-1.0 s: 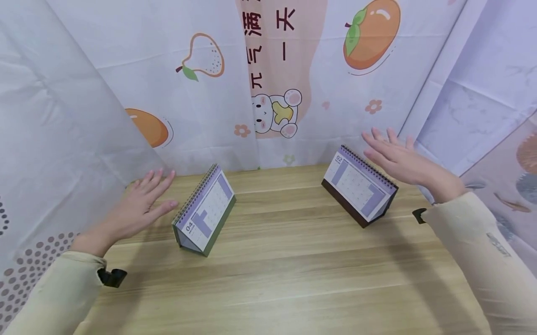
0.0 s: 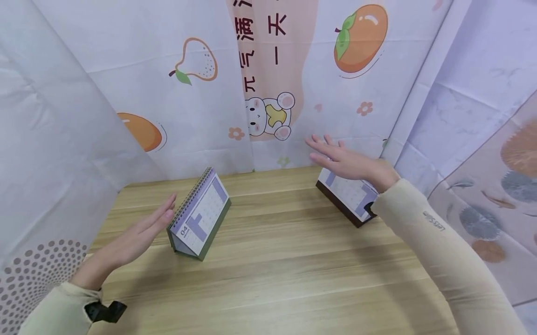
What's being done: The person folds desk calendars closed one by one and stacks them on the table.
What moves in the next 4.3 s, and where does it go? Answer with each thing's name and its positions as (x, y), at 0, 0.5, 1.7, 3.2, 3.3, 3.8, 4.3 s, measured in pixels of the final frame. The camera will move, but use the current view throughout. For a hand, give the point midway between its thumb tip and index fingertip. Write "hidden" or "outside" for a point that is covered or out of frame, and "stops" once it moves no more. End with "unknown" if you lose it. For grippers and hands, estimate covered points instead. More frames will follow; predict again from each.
left hand: (169, 205) (163, 211) (163, 234) stops
right hand: (307, 148) (289, 149) (201, 169) (194, 175) stops

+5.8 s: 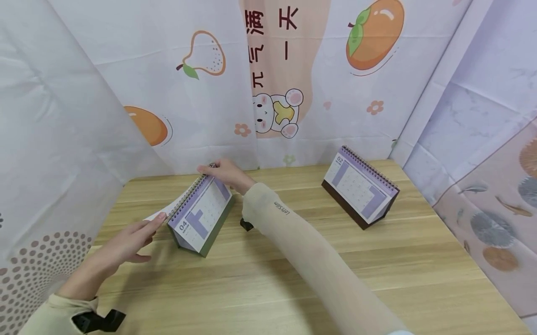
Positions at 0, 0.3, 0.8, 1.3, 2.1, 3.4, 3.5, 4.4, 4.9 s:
left hand: (153, 222) (154, 222) (152, 210) (156, 212) (155, 210) (159, 211) (161, 213) (161, 220) (163, 222)

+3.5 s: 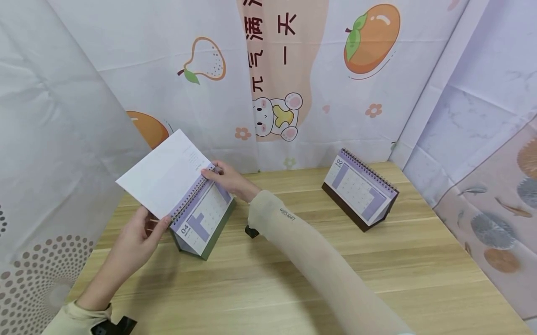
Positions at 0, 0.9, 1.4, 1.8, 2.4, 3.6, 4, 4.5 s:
green spiral-bound desk calendar: (200, 210) (200, 211) (200, 211) (201, 210) (202, 209) (207, 205) (210, 205) (212, 207)
left hand: (162, 215) (163, 222) (164, 224) (165, 224) (170, 220) (174, 227) (174, 229) (174, 231)
right hand: (198, 170) (199, 171) (201, 167) (206, 159) (217, 150) (236, 167) (238, 172) (239, 180)

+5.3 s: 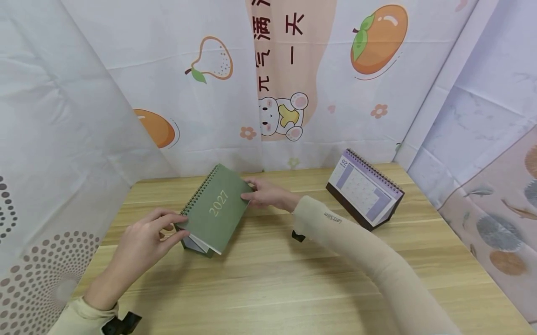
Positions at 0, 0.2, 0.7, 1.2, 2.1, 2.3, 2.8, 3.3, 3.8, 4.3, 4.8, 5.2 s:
green spiral-bound desk calendar: (213, 208) (212, 210) (210, 210) (210, 211) (210, 211) (209, 211) (209, 211) (208, 211) (209, 210) (211, 210) (215, 205) (232, 191)
left hand: (182, 231) (180, 231) (179, 232) (181, 232) (179, 243) (185, 242) (190, 244) (191, 252) (196, 258) (200, 262) (200, 253) (210, 233)
right hand: (237, 190) (234, 193) (229, 193) (228, 188) (222, 177) (221, 178) (220, 180) (221, 183) (226, 193) (230, 198) (239, 195) (262, 192)

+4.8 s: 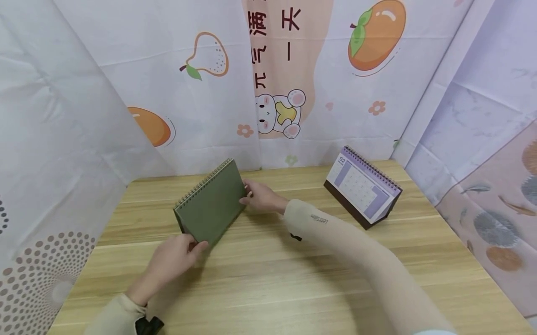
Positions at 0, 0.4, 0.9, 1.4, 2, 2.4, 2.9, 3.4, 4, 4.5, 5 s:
green spiral-bound desk calendar: (212, 204) (228, 190) (260, 185) (273, 188) (274, 190) (274, 193) (274, 193) (273, 192) (272, 196) (272, 203) (273, 204)
left hand: (196, 253) (207, 233) (225, 220) (233, 217) (234, 215) (236, 212) (236, 199) (236, 194) (240, 201) (237, 204) (237, 206)
right hand: (236, 194) (260, 190) (293, 198) (306, 201) (304, 200) (303, 195) (304, 188) (303, 185) (302, 185) (302, 191) (302, 192)

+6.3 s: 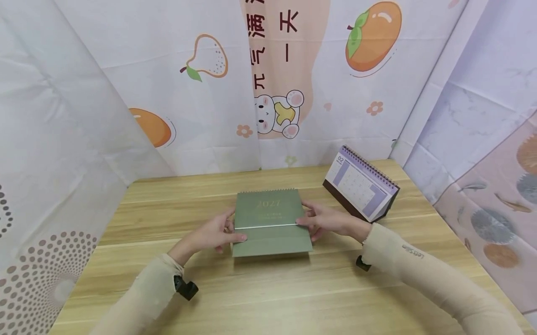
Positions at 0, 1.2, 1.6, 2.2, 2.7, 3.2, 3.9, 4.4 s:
left hand: (238, 223) (241, 226) (245, 231) (240, 234) (240, 235) (241, 228) (244, 232) (244, 232)
right hand: (294, 212) (297, 216) (299, 218) (302, 220) (302, 218) (299, 226) stops

